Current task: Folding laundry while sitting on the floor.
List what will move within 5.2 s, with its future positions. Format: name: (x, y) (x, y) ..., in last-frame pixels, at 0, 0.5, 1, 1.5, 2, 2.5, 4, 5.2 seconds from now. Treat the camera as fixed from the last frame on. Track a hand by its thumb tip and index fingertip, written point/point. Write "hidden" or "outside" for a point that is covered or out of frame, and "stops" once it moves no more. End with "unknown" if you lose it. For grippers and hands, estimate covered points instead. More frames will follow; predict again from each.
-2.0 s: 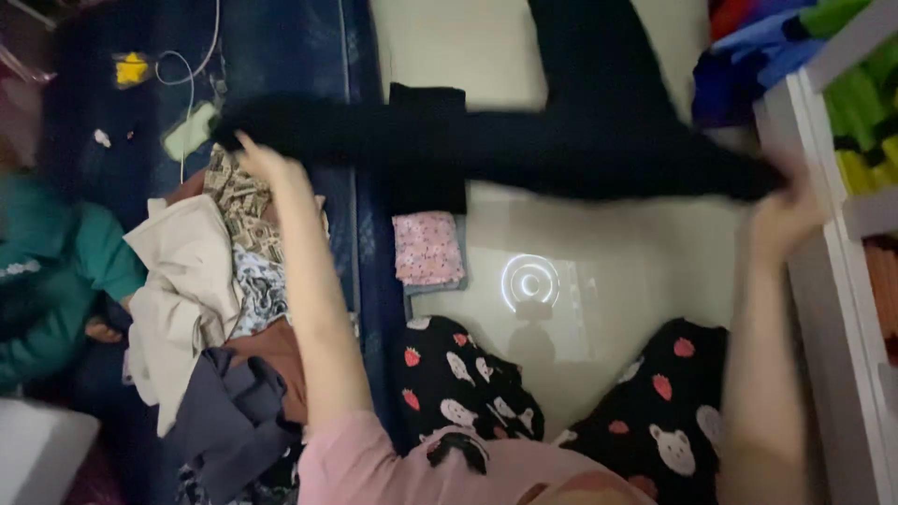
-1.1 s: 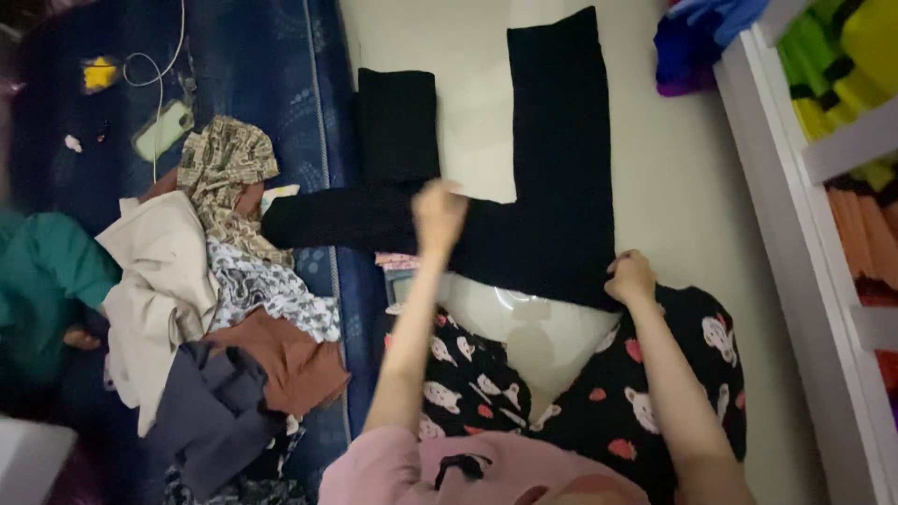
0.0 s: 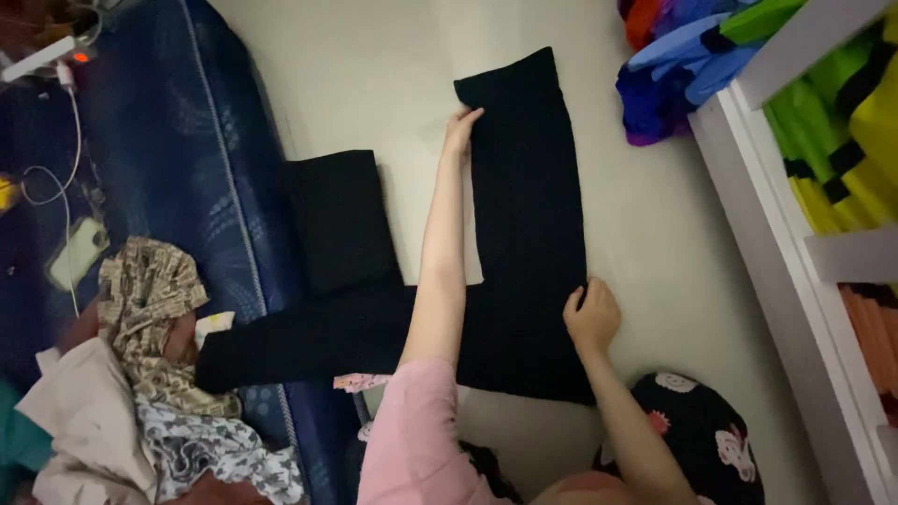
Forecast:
black long-sleeved shirt: (528, 260) (531, 262) (532, 262) (522, 265) (519, 291) (528, 290) (519, 259) (511, 256)
left hand: (481, 105)/(473, 103) (523, 115)/(526, 102) (487, 112)/(482, 92) (489, 199)/(460, 192) (471, 274)/(450, 262) (546, 357)/(522, 318) (475, 177)/(458, 147) (481, 122)/(464, 96)
right hand: (581, 285)/(588, 283) (580, 291)/(588, 293) (582, 295)/(588, 292) (578, 288)/(586, 292) (571, 310)/(582, 310) (514, 256)/(496, 229) (534, 110)/(551, 75) (512, 115)/(504, 80)

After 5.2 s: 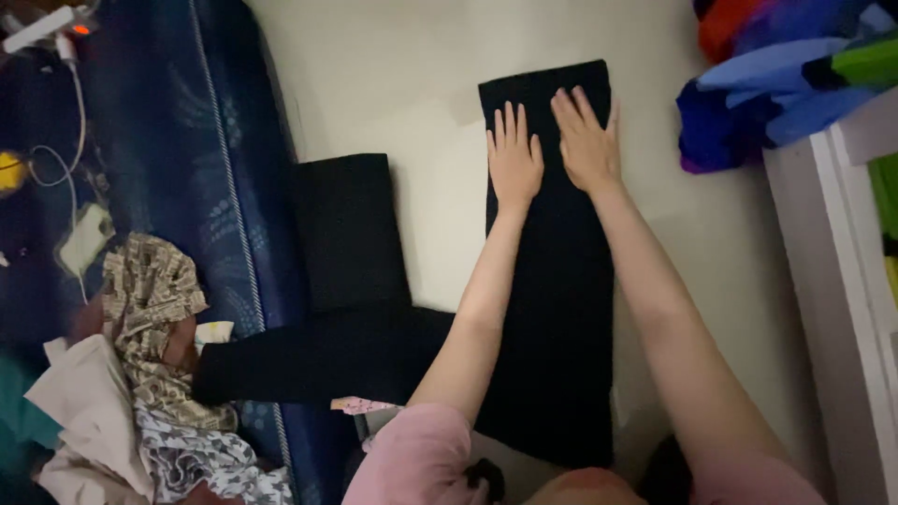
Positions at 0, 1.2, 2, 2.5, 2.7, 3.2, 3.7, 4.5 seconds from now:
black long-sleeved shirt: (553, 281) (547, 322) (573, 321) (564, 311) (555, 324) (548, 371) (565, 399) (545, 413)
left hand: (534, 136)/(519, 106) (533, 341)/(515, 312) (523, 378)/(507, 351) (496, 372)/(460, 355) (490, 382)/(452, 363) (369, 382)/(333, 366) (283, 361)/(234, 355) (249, 411)/(237, 386)
right hand: (568, 131)/(564, 93) (555, 339)/(566, 305) (569, 399)/(577, 371) (553, 403)/(563, 372) (568, 400)/(595, 375) (418, 426)/(414, 393) (332, 432)/(294, 399) (322, 389)/(320, 358)

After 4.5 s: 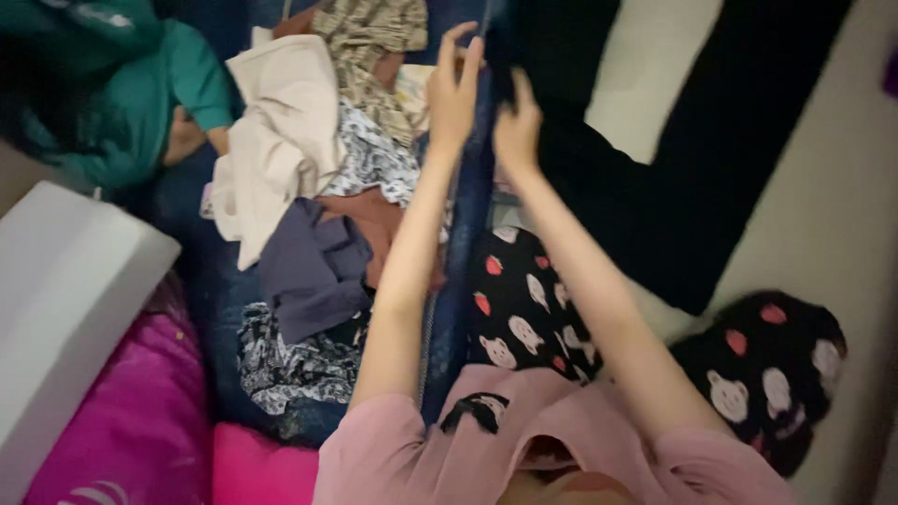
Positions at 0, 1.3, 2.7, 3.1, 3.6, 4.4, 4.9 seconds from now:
black long-sleeved shirt: (709, 168) (709, 144) (711, 135) (716, 124) (723, 140) (707, 131) (675, 166)
left hand: (479, 54)/(474, 32) (662, 242)/(680, 211) (675, 177)/(658, 139) (650, 180)/(648, 144) (638, 177)/(687, 182) (638, 186)/(643, 177) (632, 168)/(612, 185)
right hand: (507, 99)/(515, 73) outside (733, 183)/(749, 179) (750, 195)/(765, 188) (733, 238)/(709, 204) (721, 232)/(716, 208) (723, 165)/(721, 171)

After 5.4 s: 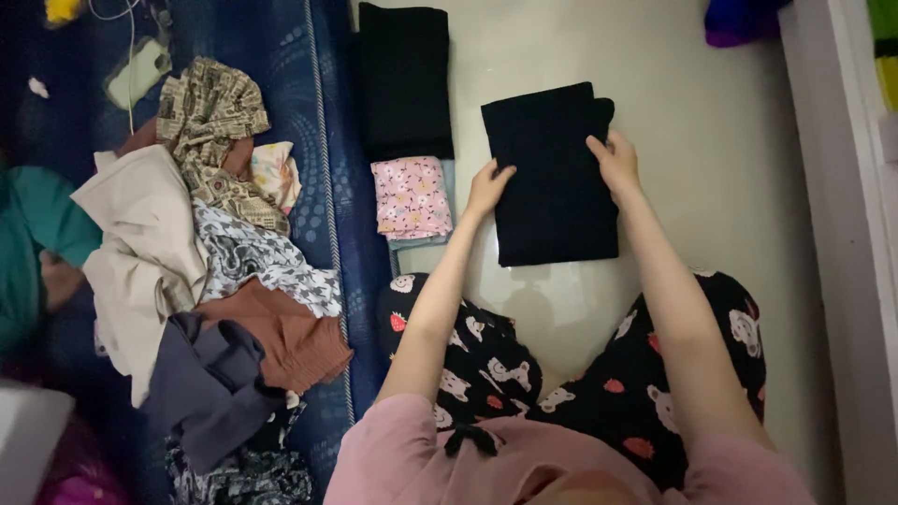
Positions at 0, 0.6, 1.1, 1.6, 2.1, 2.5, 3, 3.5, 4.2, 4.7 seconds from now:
black long-sleeved shirt: (551, 175) (549, 165) (552, 171) (546, 176) (535, 200) stops
left hand: (512, 167)/(505, 169) (497, 149)/(481, 119) (505, 155)/(474, 125) (509, 193)/(485, 172) (542, 200)/(533, 160) (536, 194)/(522, 159) (523, 191)/(515, 158) (520, 185)/(511, 152) (520, 184)/(509, 151) (494, 186)/(476, 158)
right hand: (588, 138)/(589, 135) (608, 132)/(607, 128) (607, 152)/(615, 155) (595, 202)/(602, 212) (544, 186)/(555, 155) (574, 174)/(597, 145) (596, 144)/(606, 112) (580, 145)/(592, 139) (568, 150)/(579, 128) (584, 219)/(611, 194)

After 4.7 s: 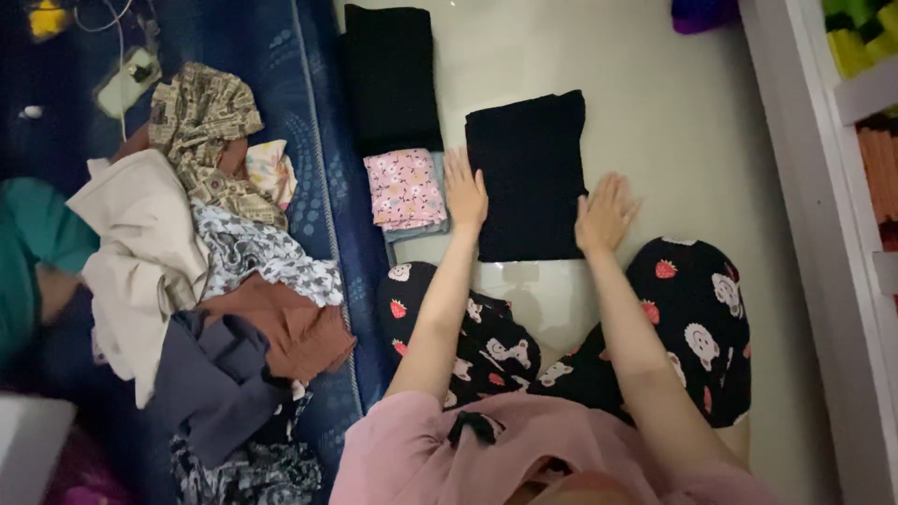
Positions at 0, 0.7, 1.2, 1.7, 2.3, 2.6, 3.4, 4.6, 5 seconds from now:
black long-sleeved shirt: (526, 178) (529, 184) (534, 200) (539, 231) (535, 225) (536, 196) (534, 172) stops
left hand: (487, 171)/(468, 144) (497, 201)/(476, 177) (523, 230)/(512, 198) (514, 204)/(509, 173) (501, 188)/(480, 189) (494, 159)/(487, 152) (489, 168)/(478, 157) (508, 168)/(489, 136) (510, 175)/(493, 145)
right hand: (577, 197)/(603, 171) (572, 199)/(593, 169) (548, 235)/(545, 201) (532, 209)/(530, 178) (555, 187)/(583, 188) (562, 160)/(569, 155) (581, 163)/(582, 171) (558, 159)/(569, 126) (544, 165)/(558, 133)

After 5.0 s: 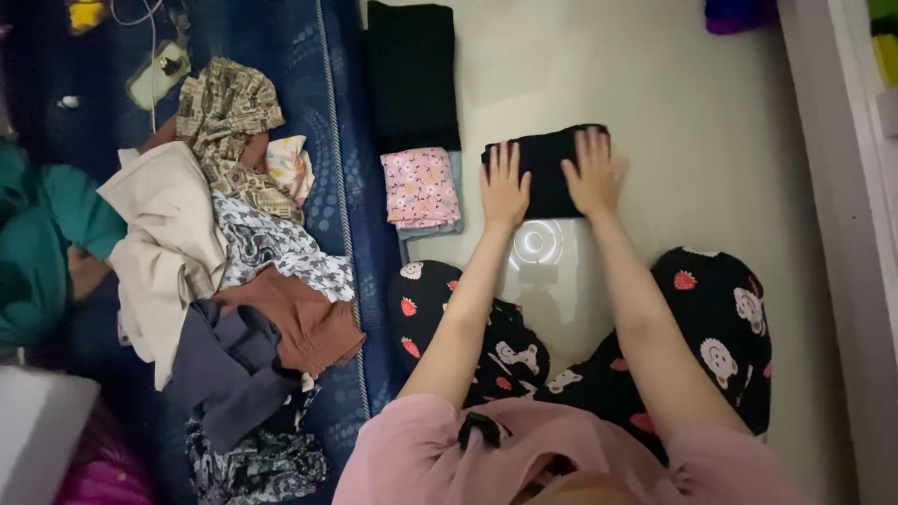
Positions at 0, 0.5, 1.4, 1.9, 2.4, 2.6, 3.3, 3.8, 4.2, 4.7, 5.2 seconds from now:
left hand: (527, 173)/(511, 141) (537, 189)/(528, 157) (537, 183)/(523, 150) (529, 182)/(509, 149) (527, 187)/(508, 155) (527, 186)/(508, 155) (526, 185)/(507, 154) (525, 185)/(507, 155) (526, 187)/(508, 156) (533, 185)/(519, 152) (547, 184)/(542, 151)
right hand: (563, 164)/(579, 132) (548, 189)/(552, 160) (550, 175)/(557, 145) (598, 161)/(604, 128) (668, 152)/(709, 125) (664, 151)/(707, 123) (672, 163)/(718, 149) (612, 182)/(628, 150) (682, 171)/(753, 170) (622, 158)/(628, 145) (538, 185)/(548, 153)

